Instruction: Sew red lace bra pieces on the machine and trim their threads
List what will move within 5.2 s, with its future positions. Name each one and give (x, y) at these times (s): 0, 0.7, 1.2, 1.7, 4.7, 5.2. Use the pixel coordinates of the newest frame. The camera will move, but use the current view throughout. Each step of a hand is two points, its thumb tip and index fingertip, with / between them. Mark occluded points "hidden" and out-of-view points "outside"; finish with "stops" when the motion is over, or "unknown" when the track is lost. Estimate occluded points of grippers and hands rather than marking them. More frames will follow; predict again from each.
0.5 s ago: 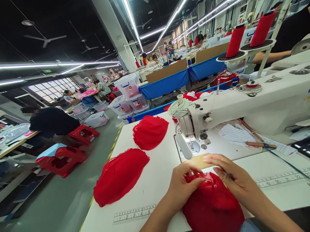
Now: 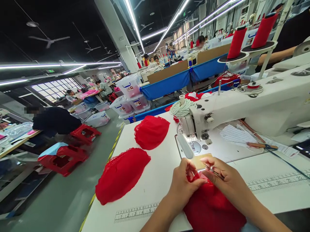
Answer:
red lace bra piece: (212, 208) (211, 209) (210, 206) (208, 206) (218, 218) (221, 224)
red-handled thread snips: (214, 171) (212, 177) (215, 173) (213, 177) (241, 191) (260, 171)
left hand: (203, 181)/(194, 172) (202, 182)/(193, 173) (209, 189)/(200, 177) (196, 168)/(196, 175) (205, 199)/(211, 202) (211, 205)/(221, 212)
right hand: (203, 169)/(202, 170) (199, 176)/(198, 172) (205, 168)/(207, 177) (209, 182)/(203, 172) (242, 193)/(225, 183) (263, 177)/(249, 166)

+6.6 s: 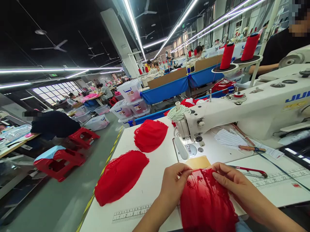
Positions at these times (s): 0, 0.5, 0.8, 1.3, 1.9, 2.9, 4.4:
red lace bra piece: (206, 201) (206, 206) (206, 204) (206, 196) (208, 188) (207, 176) (206, 176)
left hand: (192, 170)/(194, 176) (197, 174)/(198, 179) (195, 173)/(191, 176) (202, 172)/(194, 174) (193, 163)/(189, 166) (196, 166)/(192, 154) (199, 172)/(192, 154)
right hand: (212, 171)/(210, 175) (200, 187)/(201, 178) (208, 178)/(209, 180) (200, 167)/(203, 176) (196, 163)/(198, 166) (204, 156)/(194, 155) (200, 152)/(201, 158)

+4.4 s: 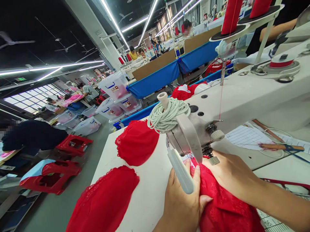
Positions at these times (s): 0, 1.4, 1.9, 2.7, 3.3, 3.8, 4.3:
red lace bra piece: (225, 206) (226, 207) (226, 204) (224, 204) (221, 202) (218, 204) (224, 203)
left hand: (212, 199)/(198, 167) (209, 195)/(198, 167) (211, 200)/(200, 168) (204, 195)/(199, 168) (186, 166)/(188, 171) (191, 171)/(190, 168) (202, 187)/(199, 167)
right hand: (209, 163)/(211, 172) (204, 164)/(199, 165) unknown

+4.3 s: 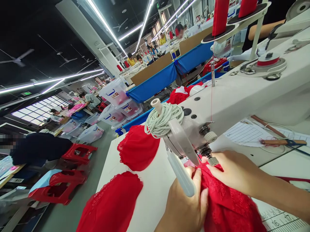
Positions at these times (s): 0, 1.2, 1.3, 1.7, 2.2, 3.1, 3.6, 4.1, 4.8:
left hand: (204, 189)/(200, 168) outside/(202, 175) outside/(202, 174) (223, 225)/(201, 172) (218, 214)/(200, 169) (217, 209)/(199, 168) (213, 202)/(199, 168) (209, 199)/(197, 169) (211, 201)/(198, 169)

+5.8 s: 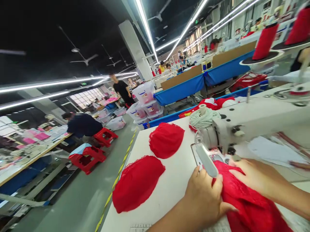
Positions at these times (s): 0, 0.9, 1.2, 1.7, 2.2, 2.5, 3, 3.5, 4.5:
red lace bra piece: (245, 201) (234, 220) (238, 222) (243, 227) (245, 223) (243, 219) stops
red-handled thread snips: outside outside outside outside outside outside (279, 197) (248, 186) (245, 181)
left hand: (244, 216)/(222, 178) (216, 176)/(217, 185) (229, 177)/(230, 181) (236, 182)/(238, 186) (238, 181)/(234, 189) (232, 180)/(229, 183) (232, 178)/(233, 184) (231, 177)/(237, 177) (232, 179)/(235, 184)

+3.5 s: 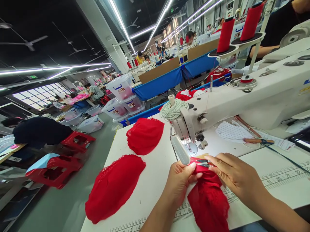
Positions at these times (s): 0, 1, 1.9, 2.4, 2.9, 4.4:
red-handled thread snips: (213, 166) (211, 162) (217, 168) (215, 165) (217, 168) (234, 178)
left hand: (199, 162)/(204, 160) (200, 163)/(203, 167) (203, 166)/(206, 162) (203, 166)/(207, 163) (203, 165)/(205, 170) (209, 175)/(205, 172)
right hand: (213, 166)/(203, 155) (213, 165)/(204, 157) (202, 165)/(198, 167) (201, 165)/(200, 166) (202, 166)/(203, 171) (215, 170)/(217, 180)

